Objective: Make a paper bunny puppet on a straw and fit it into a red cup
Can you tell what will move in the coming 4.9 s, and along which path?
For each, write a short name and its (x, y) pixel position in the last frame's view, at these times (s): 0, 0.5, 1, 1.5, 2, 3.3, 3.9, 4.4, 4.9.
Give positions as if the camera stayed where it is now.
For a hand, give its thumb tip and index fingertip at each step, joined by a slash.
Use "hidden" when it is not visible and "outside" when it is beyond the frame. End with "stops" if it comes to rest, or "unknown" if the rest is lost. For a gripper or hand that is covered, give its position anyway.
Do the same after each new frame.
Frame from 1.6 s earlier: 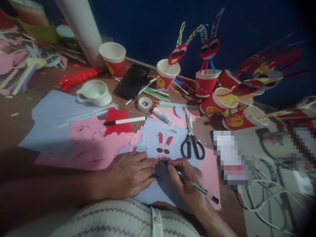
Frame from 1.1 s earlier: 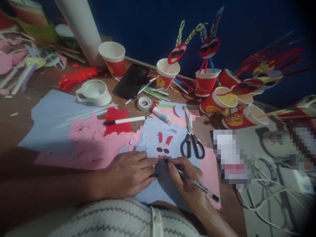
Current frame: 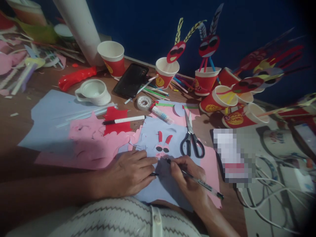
black gel pen: (195, 179) (195, 178) (196, 178) (198, 178) (199, 177) (202, 175) (200, 179) (185, 184) (193, 189)
right hand: (174, 163)/(173, 166) (174, 161)/(173, 165) (174, 162)/(174, 167) (176, 162)/(177, 168) (176, 161)/(176, 166) (180, 159)/(181, 166) (181, 163)/(180, 159) (169, 165)/(167, 159) (172, 170)/(171, 168)

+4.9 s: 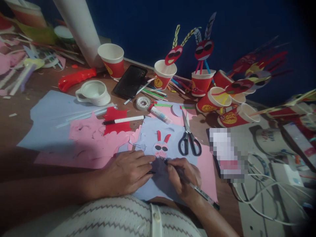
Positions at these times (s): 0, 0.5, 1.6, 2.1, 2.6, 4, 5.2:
black gel pen: (191, 184) (186, 181) (188, 179) (188, 179) (190, 179) (193, 177) (196, 176)
right hand: (171, 167)/(170, 165) (166, 164)/(165, 165) (169, 161)/(168, 163) (168, 162)/(168, 165) (170, 162)/(170, 165) (172, 162)/(172, 166) (175, 160)/(176, 166)

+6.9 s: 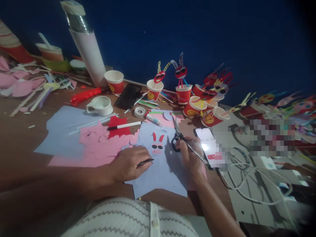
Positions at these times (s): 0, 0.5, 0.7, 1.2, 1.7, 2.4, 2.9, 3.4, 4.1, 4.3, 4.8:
black gel pen: (192, 149) (190, 151) (190, 152) (185, 156) (180, 165) (170, 160) (170, 160) (167, 164) stops
black pen cap: (146, 161) (145, 145) (142, 146) hidden hidden (143, 194) hidden hidden hidden hidden hidden
paper bunny face with red ears: (157, 146) (157, 146) (157, 146) (157, 146) (154, 154) (153, 146) stops
light blue paper sheet with round cutouts: (157, 163) (157, 163) (157, 163) (150, 174) (148, 173) (153, 169) (153, 166) (147, 160) stops
left hand: (150, 163)/(152, 163) (145, 147)/(149, 144) (143, 147)/(150, 146) (151, 167)/(149, 149) (152, 157)/(148, 145) (143, 187)/(145, 189) (140, 177)/(147, 170) (130, 142)/(137, 141) (122, 126)/(125, 127) (122, 129)/(132, 124) (125, 136)/(138, 132)
right hand: (181, 140)/(185, 140) (181, 141)/(183, 138) (180, 141)/(181, 138) (177, 145)/(175, 139) (170, 156)/(167, 154) (164, 159)/(162, 150) (168, 155)/(165, 149) (161, 160)/(159, 159) stops

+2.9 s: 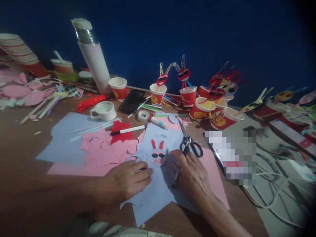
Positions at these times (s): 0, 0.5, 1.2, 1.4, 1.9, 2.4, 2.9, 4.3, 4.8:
black gel pen: (179, 169) (176, 173) (175, 173) (175, 172) (175, 173) (176, 172) (177, 176) (187, 154) (181, 154)
black pen cap: hidden hidden hidden hidden hidden hidden (143, 183) (151, 175) (150, 174)
light blue paper sheet with round cutouts: (159, 175) (164, 166) stops
left hand: (144, 188)/(152, 181) (132, 147)/(140, 146) (125, 130)/(128, 131) (124, 133)/(134, 128) (127, 140)/(141, 136) (124, 149)/(137, 146) (140, 176)/(155, 169) (157, 163)/(162, 160) (156, 161)/(162, 160)
right hand: (176, 162)/(171, 155) (168, 168)/(165, 166) (169, 168)/(165, 167) (169, 169)/(165, 167) (169, 169)/(164, 166) (170, 169)/(165, 167) (171, 170)/(166, 169) (168, 150)/(171, 152) (167, 152)/(169, 151)

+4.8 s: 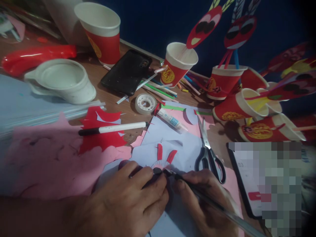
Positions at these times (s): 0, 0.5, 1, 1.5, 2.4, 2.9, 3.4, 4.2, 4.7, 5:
black gel pen: (212, 201) (213, 205) (217, 210) (219, 209) (226, 213) (227, 214) (230, 217) (237, 222) outside outside
black pen cap: (149, 234) (150, 236) (150, 235) (149, 235) (148, 233) (148, 233) (149, 233) (149, 233) (146, 223) (145, 222)
left hand: (163, 203)/(169, 192) (162, 207)/(169, 194) (162, 205)/(169, 194) (160, 204)/(169, 192) (157, 206)/(166, 192) (154, 208)/(167, 193) (156, 206)/(167, 193) (158, 200)/(167, 192) (147, 201)/(164, 195) (147, 201)/(164, 196)
right hand: (182, 182)/(186, 184) (181, 181)/(185, 184) (182, 181)/(187, 186) (183, 180)/(188, 184) (184, 180)/(190, 184) (185, 183)/(191, 186) (186, 181)/(191, 185) (191, 186)/(196, 188) (205, 214)/(200, 207) (195, 204)/(185, 205)

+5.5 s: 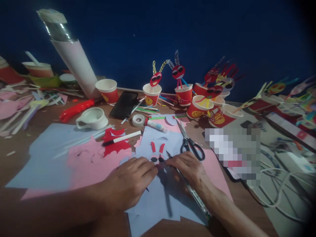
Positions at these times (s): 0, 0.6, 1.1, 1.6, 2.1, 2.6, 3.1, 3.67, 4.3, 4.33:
black gel pen: (189, 186) (207, 163) (187, 165) (180, 165) (179, 165) (177, 165) (178, 165) stops
black pen cap: (147, 190) (141, 200) (140, 199) (141, 196) (141, 193) (140, 193) (142, 195) (142, 197) stops
left hand: (144, 180)/(159, 171) (141, 184)/(155, 178) (149, 188)/(156, 177) (150, 179)/(156, 174) (149, 177)/(156, 173) (149, 173)/(156, 172) (149, 176)/(156, 174) (150, 178)/(156, 175) (150, 181)/(156, 175) (150, 182)/(156, 175)
right hand: (175, 169)/(166, 166) (184, 151)/(182, 148) (164, 159)/(168, 163) (161, 158)/(165, 163) stops

